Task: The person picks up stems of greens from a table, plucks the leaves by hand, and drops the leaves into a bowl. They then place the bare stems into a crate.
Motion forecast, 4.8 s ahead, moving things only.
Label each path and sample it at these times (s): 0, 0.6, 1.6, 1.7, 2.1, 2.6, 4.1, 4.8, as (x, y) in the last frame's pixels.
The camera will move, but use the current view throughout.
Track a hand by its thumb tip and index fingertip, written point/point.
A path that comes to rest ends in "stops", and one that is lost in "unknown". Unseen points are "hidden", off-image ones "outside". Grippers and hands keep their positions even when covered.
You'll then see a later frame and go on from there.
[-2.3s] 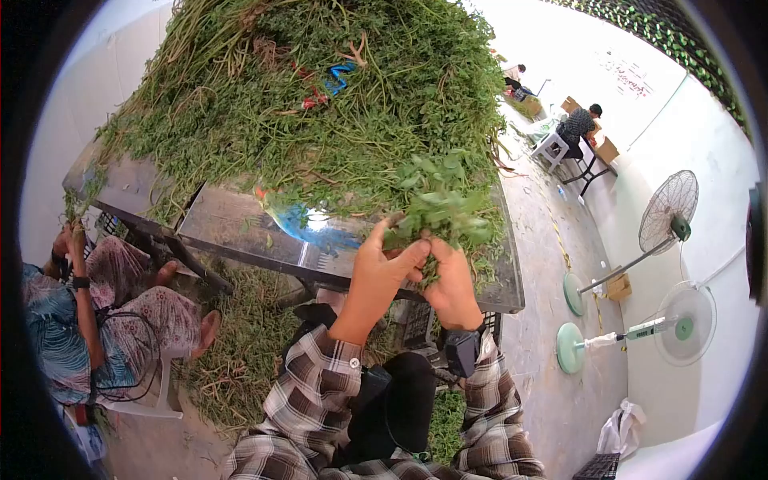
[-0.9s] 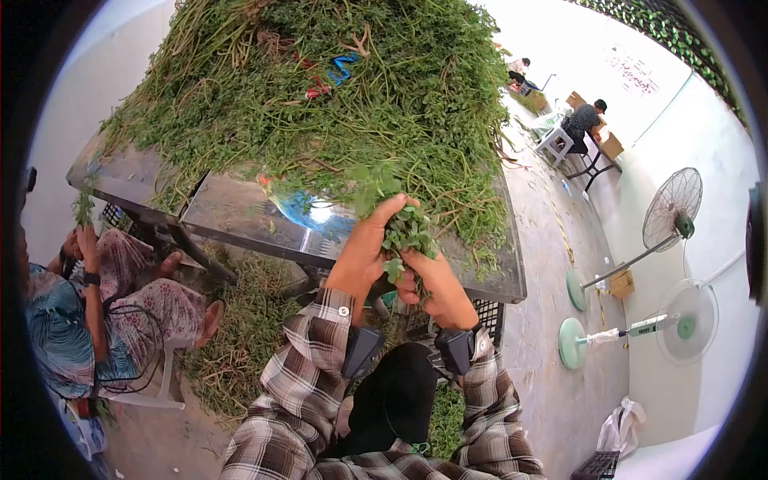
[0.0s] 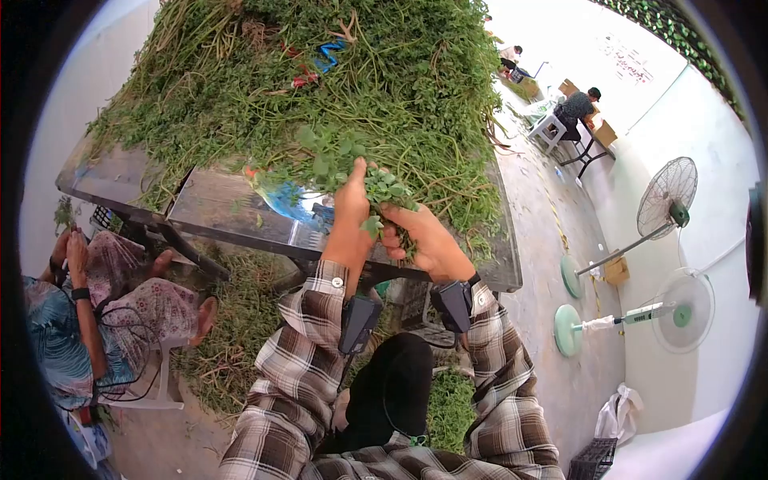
bunch of leafy greens: (366, 184) (366, 183) (388, 195) (390, 196) (396, 204) (390, 204) (364, 187) (356, 198)
left hand: (360, 158)/(372, 166) (349, 158)/(366, 164) (371, 160)/(384, 174) (373, 164)/(386, 178) (377, 166)/(389, 179) (376, 166)/(387, 181) (352, 155)/(365, 159) (337, 161)/(355, 167)
right hand: (387, 206)/(384, 215) (387, 203)/(387, 213) (411, 222)/(405, 228) (412, 226)/(407, 231) (418, 238)/(412, 244) (421, 248)/(412, 251) (414, 196)/(389, 204) (403, 242)/(392, 247)

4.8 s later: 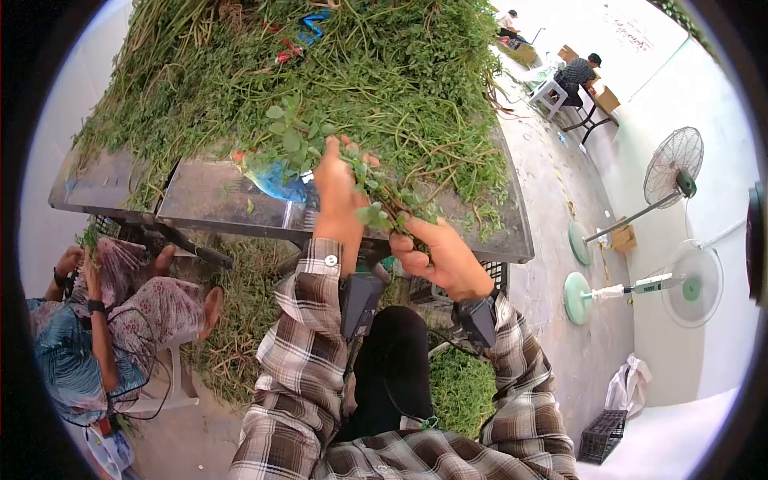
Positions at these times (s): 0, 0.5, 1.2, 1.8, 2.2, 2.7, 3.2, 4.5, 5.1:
bunch of leafy greens: (352, 172) (349, 173) (327, 158) (352, 161) (346, 152) (322, 144) (331, 148) (323, 140) (334, 142)
left hand: (328, 134)/(348, 138) (319, 136)/(337, 142) (315, 131)/(330, 139) (333, 132)/(352, 141) (327, 129)/(353, 127) (314, 127)/(335, 114) (315, 127)/(335, 135) (263, 120)/(282, 126) (286, 118)/(310, 126)
right hand: (406, 216)/(394, 223) (437, 246)/(424, 254) (520, 330)/(513, 332) (520, 302)/(511, 295) (392, 125)/(382, 125) (332, 154)/(330, 122) (351, 151)/(347, 146) (452, 133)/(438, 137) (384, 188)/(384, 167)

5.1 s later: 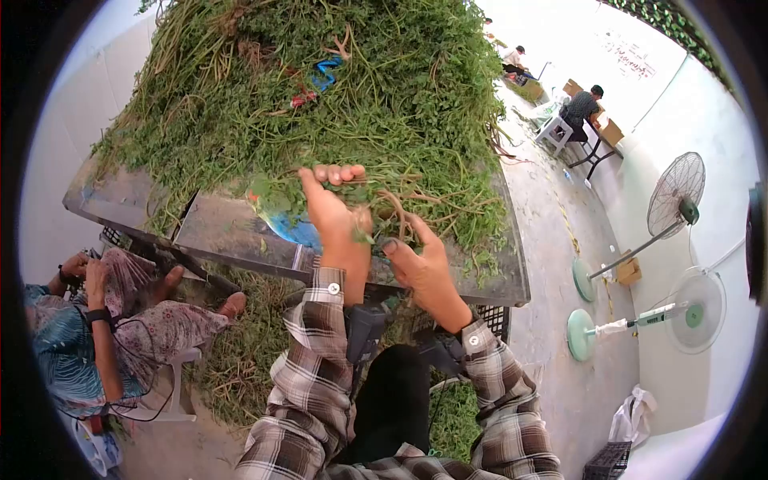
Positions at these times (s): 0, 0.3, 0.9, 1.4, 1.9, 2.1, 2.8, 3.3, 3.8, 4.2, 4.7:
bunch of leafy greens: (342, 196) (347, 194) (362, 189) (366, 190) (369, 198) (376, 206) (342, 199) (358, 210) (374, 206) (369, 209) (342, 208)
left hand: (299, 168)/(320, 178) (298, 167)/(324, 179) (333, 159)/(362, 179) (337, 165)/(362, 178) (341, 164)/(362, 184) (349, 169)/(370, 190) (311, 168)/(331, 181) (326, 177)/(347, 190) (352, 166)/(369, 191) (335, 167)/(356, 186) (302, 168)/(323, 185)
right hand: (385, 242)/(387, 220) (415, 201)/(396, 204) (395, 202)/(395, 195) (385, 217)/(391, 195) (386, 219)/(380, 216) (393, 232)/(389, 228) (540, 328)/(535, 331) (515, 410)/(520, 402) (458, 243)/(447, 235) (410, 235)/(406, 242) (500, 351)/(498, 355)

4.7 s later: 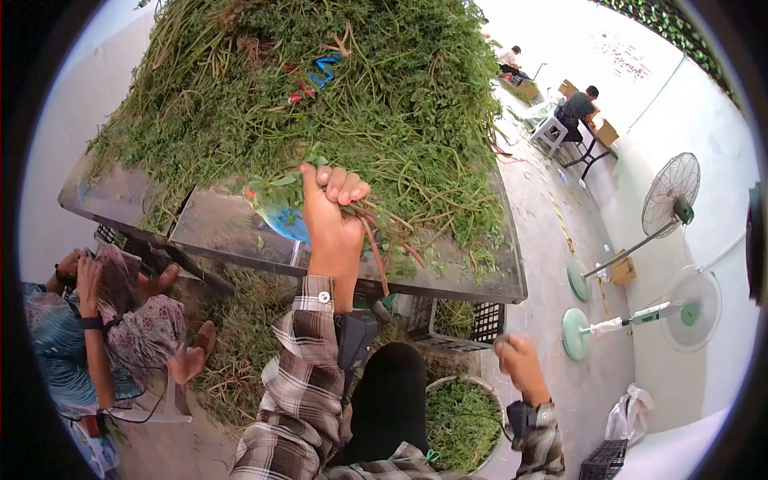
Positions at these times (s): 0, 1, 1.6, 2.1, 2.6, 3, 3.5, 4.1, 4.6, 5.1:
bunch of leafy greens: (342, 204) (357, 211) (359, 213) (387, 223) (368, 211) (370, 202) (363, 196) (363, 199) (367, 194) (406, 201)
left hand: (301, 164)/(323, 180) (320, 171)/(335, 188) (319, 168)/(339, 186) (360, 182)/(378, 203) (355, 170)/(365, 186) (369, 175)/(383, 187) (363, 179)/(385, 178) (352, 174)/(368, 172) (376, 175)/(389, 179) (412, 201)/(413, 208)
right hand: (498, 348)/(496, 352) (401, 259)/(397, 257) (503, 373)/(498, 381) (478, 264)/(459, 262) (400, 246)/(405, 258) (404, 237)/(397, 237) (386, 233)/(385, 220) (392, 234)/(381, 236) (398, 224)/(390, 238) (409, 262)/(412, 260)

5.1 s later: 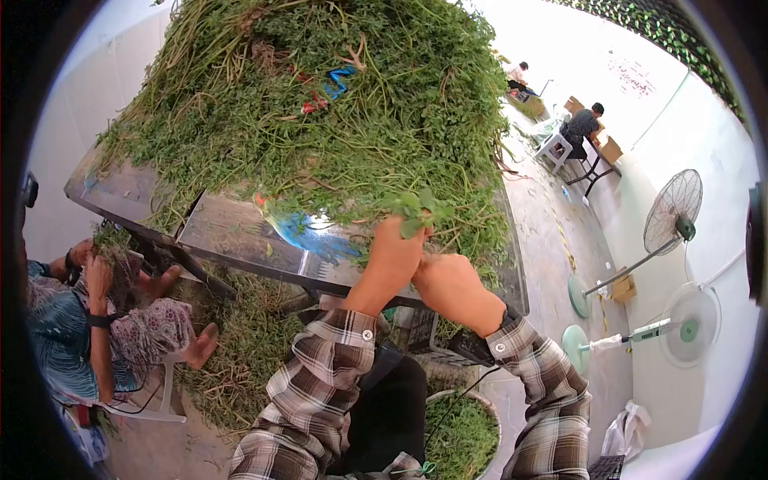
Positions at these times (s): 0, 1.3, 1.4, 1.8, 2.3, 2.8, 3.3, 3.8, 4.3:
bunch of leafy greens: (415, 216) (389, 191) (404, 194) (523, 320) (488, 402) (492, 392) (491, 388) (494, 394) (500, 375)
bundle of bare reddish stems: hidden (515, 403) (515, 409) (528, 413) (509, 402) (508, 396) (511, 393) (500, 400) (513, 377)
left hand: (421, 217)/(422, 223) (391, 190)/(399, 203) (409, 197)/(414, 210) (528, 337)/(524, 336) (489, 419)/(489, 414) (496, 404)/(491, 407) (495, 399)/(487, 405) (498, 405)/(493, 411) (506, 386)/(500, 394)
right hand: (415, 276)/(419, 273) (534, 393)/(526, 384) (533, 398)/(526, 391) (552, 398)/(545, 399) (515, 397)/(506, 396) (515, 396)/(506, 387) (506, 394)/(503, 391) (513, 396)/(512, 396) (517, 399)/(512, 394)

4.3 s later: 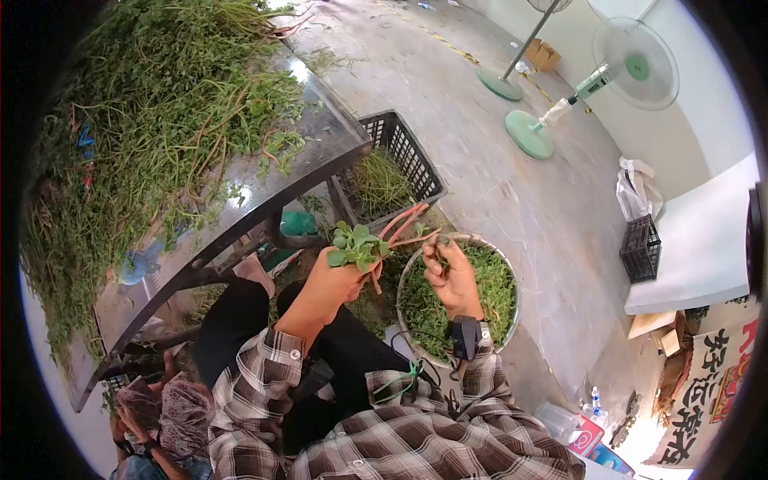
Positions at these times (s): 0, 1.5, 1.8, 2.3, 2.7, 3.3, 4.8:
bunch of leafy greens: (356, 247) (215, 212) (234, 215) (256, 218) (247, 214) (245, 215) (266, 211)
bundle of bare reddish stems: (402, 228) (238, 164) (263, 177) (363, 192) (394, 152) hidden hidden
left hand: (376, 255)/(378, 267) (235, 202)/(251, 214) (248, 212)/(258, 217) (276, 212)/(284, 228) (269, 206)/(278, 222) (265, 209)/(275, 223) (291, 208)/(296, 213)
right hand: (444, 243)/(435, 240) (340, 127)/(321, 123) (290, 163)/(268, 162) (373, 162)/(359, 187) (432, 165)/(430, 161) (485, 291)/(481, 291) (494, 286)/(488, 286)

